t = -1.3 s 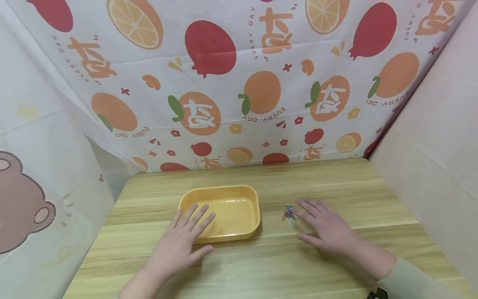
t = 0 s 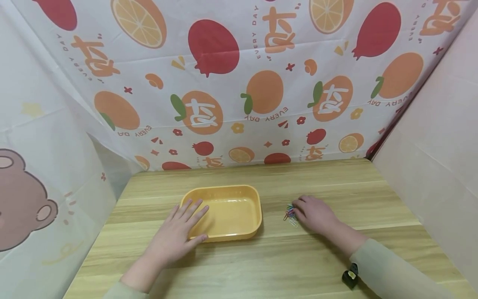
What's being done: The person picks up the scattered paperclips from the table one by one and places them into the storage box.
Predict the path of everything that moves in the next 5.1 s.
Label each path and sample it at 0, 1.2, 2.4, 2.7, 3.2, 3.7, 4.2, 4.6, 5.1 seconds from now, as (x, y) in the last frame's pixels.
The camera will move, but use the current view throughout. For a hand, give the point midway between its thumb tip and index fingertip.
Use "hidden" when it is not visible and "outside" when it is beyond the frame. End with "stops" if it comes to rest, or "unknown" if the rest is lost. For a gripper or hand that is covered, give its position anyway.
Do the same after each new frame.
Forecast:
white paperclip: hidden hidden hidden hidden (289, 202) (286, 199) (276, 195) (266, 193) (246, 192)
right hand: (281, 208) (281, 208) (282, 207) (281, 206) (280, 204) (276, 200) (266, 196) (255, 195) (236, 192)

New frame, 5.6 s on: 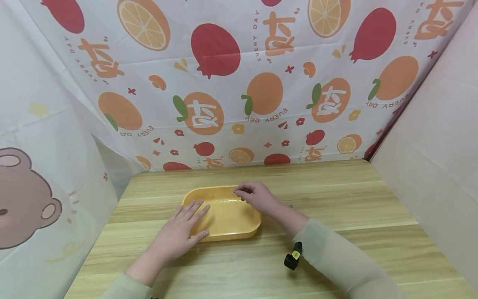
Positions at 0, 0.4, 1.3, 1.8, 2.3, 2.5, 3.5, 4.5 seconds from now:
white paperclip: (233, 194) (224, 201) (222, 221) stops
right hand: (221, 193) (214, 202) (214, 221) (215, 222) (213, 217) (213, 212) (246, 199) (280, 206)

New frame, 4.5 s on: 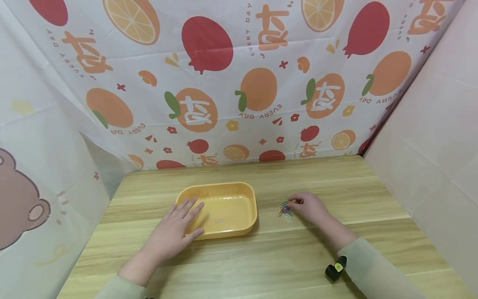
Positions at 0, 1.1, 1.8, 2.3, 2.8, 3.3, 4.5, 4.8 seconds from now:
green paperclip: hidden hidden (283, 204) (284, 202) (282, 199) (276, 195) (234, 193) (230, 196)
right hand: (275, 204) (273, 202) (273, 202) (273, 201) (271, 199) (263, 196) (223, 194) (218, 197)

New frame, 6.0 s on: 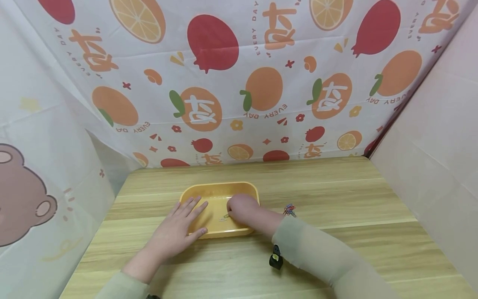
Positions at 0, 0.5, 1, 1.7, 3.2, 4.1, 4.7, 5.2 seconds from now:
right hand: (220, 215) (218, 216) (213, 209) (226, 196) (275, 206) stops

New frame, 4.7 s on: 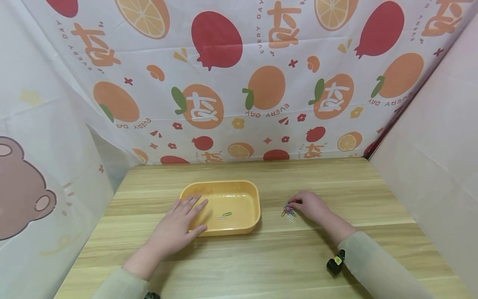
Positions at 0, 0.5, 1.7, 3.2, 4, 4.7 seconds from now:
blue paperclip: hidden hidden (288, 206) (282, 197) (260, 189) (234, 192)
right hand: (277, 205) (277, 206) (277, 206) (271, 198) (249, 190) (223, 192)

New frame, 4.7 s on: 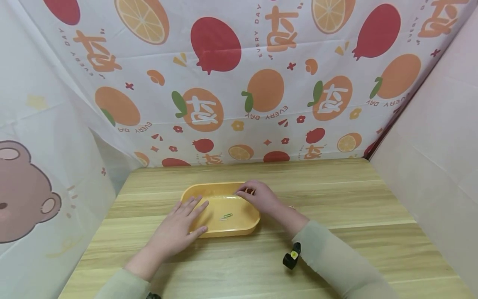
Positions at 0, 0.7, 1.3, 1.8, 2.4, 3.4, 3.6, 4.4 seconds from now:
blue paperclip: (235, 194) (226, 207) (225, 212) stops
right hand: (224, 194) (215, 208) (217, 212) (216, 213) (212, 210) (226, 193) (234, 193) (272, 202)

